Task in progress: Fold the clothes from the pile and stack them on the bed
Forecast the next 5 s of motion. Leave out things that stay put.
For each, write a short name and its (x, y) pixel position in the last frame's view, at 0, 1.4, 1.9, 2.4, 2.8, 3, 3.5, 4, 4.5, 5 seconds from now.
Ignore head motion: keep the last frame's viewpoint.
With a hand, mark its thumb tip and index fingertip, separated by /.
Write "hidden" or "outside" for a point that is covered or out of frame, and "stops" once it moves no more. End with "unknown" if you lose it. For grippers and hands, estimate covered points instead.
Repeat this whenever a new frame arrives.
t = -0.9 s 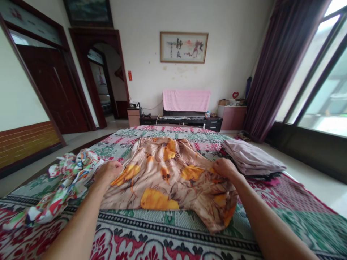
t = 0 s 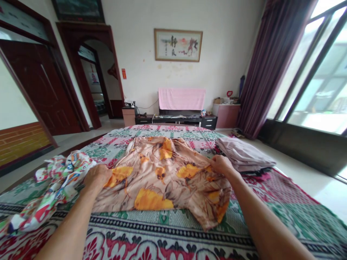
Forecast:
beige shirt with orange flowers: (161, 176) (161, 176) (160, 176) (159, 170) (159, 164) (159, 161) (159, 164) (162, 187) (150, 151) (156, 147)
left hand: (110, 171)/(108, 174) (119, 169)/(119, 170) (107, 203)/(107, 200) (108, 193)/(108, 195) (113, 176)/(115, 178) (119, 167)/(121, 169) (115, 168)/(115, 169) (87, 149)/(86, 152) (123, 125)/(124, 126) (115, 165)/(115, 160)
right hand: (212, 161)/(211, 163) (208, 161)/(206, 160) (198, 217)/(201, 206) (197, 183)/(195, 181) (197, 166)/(193, 159) (196, 162)/(195, 161) (196, 171)/(195, 172) (220, 151)/(214, 155) (191, 119)/(192, 114) (192, 161)/(190, 160)

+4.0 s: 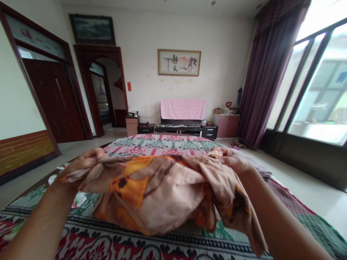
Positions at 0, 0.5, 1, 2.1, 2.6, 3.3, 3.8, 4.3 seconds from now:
beige shirt with orange flowers: (165, 191) (154, 160) (159, 156) (161, 152) (163, 155) (162, 167) (161, 168) (166, 168)
left hand: (103, 157)/(101, 160) (131, 136)/(131, 137) (120, 173)/(120, 168) (119, 160)/(119, 160) (113, 164)/(114, 162) (118, 172)/(118, 175) (128, 173)/(123, 179) unknown
right hand: (215, 160)/(211, 164) (191, 131)/(191, 126) (193, 170)/(191, 169) (202, 161)/(199, 160) (213, 155)/(209, 153) (195, 164)/(194, 164) (191, 164)/(192, 167) (208, 162)/(206, 163)

